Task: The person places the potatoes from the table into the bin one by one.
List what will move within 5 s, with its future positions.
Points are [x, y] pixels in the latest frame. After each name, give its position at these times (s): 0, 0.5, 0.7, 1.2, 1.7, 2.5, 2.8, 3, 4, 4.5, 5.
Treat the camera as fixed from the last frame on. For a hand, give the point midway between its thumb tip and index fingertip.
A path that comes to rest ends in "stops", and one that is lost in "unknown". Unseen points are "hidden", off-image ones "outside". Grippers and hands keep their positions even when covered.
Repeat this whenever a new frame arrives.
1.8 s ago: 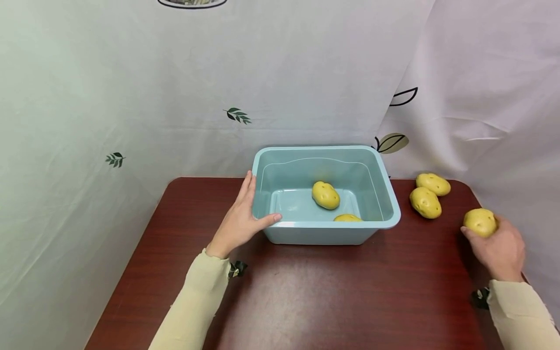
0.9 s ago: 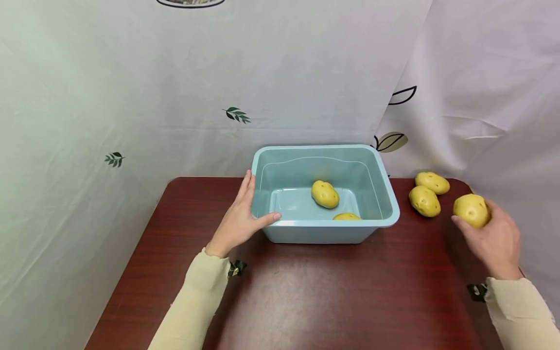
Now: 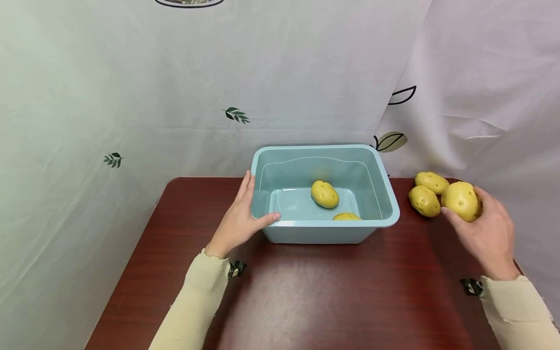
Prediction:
yellow potato: [460, 201] [456, 198] [455, 197] [450, 194] [444, 190] [432, 188] [428, 187] [424, 186] [405, 184] [396, 185] [388, 185]
right hand: [463, 199] [459, 195] [458, 194] [450, 191] [444, 187] [433, 185] [428, 186] [425, 185] [406, 187] [396, 187] [386, 187]

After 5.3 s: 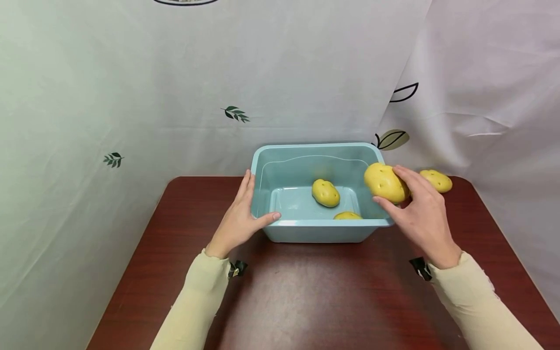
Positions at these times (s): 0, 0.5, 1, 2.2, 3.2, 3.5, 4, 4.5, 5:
yellow potato: [385, 184] [378, 184] [373, 185] [368, 192] [353, 200] stops
right hand: [383, 185] [377, 185] [369, 188] [362, 190] [384, 184] [392, 183] [406, 181] [417, 185] [423, 189]

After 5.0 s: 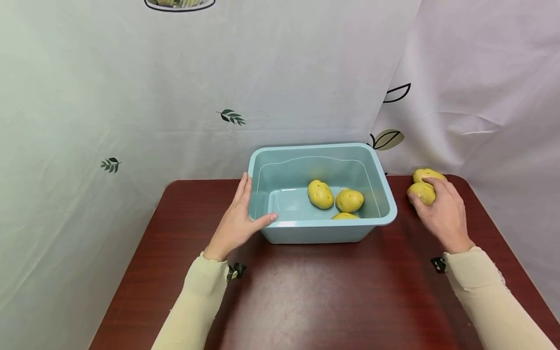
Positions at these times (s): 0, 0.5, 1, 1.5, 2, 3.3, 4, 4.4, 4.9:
right hand: [418, 187] [422, 192] [424, 194] [425, 197] [425, 198] [425, 197] stops

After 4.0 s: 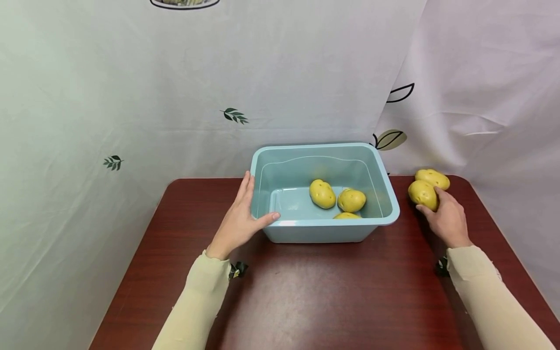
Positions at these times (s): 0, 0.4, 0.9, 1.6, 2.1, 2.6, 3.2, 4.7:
yellow potato: [423, 195] [423, 194] [423, 191] [421, 187] [421, 182] [420, 179] [419, 176] [396, 179]
right hand: [429, 197] [429, 197] [430, 194] [429, 188] [427, 183] [426, 181] [425, 179] [403, 184]

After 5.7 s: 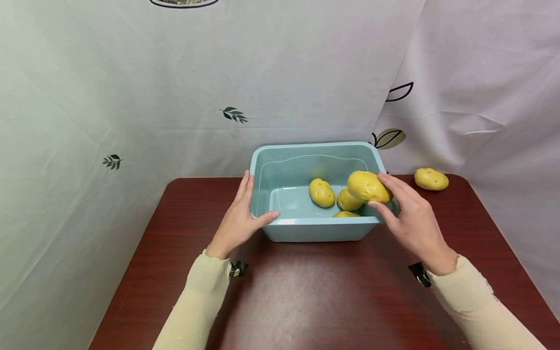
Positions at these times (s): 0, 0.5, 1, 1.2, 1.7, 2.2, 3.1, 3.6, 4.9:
yellow potato: [368, 188] [360, 192] [353, 197] [350, 199] [347, 201] [306, 213] stops
right hand: [374, 193] [364, 194] [355, 197] [352, 199] [348, 199] [350, 200] [373, 189] [388, 184] [427, 186]

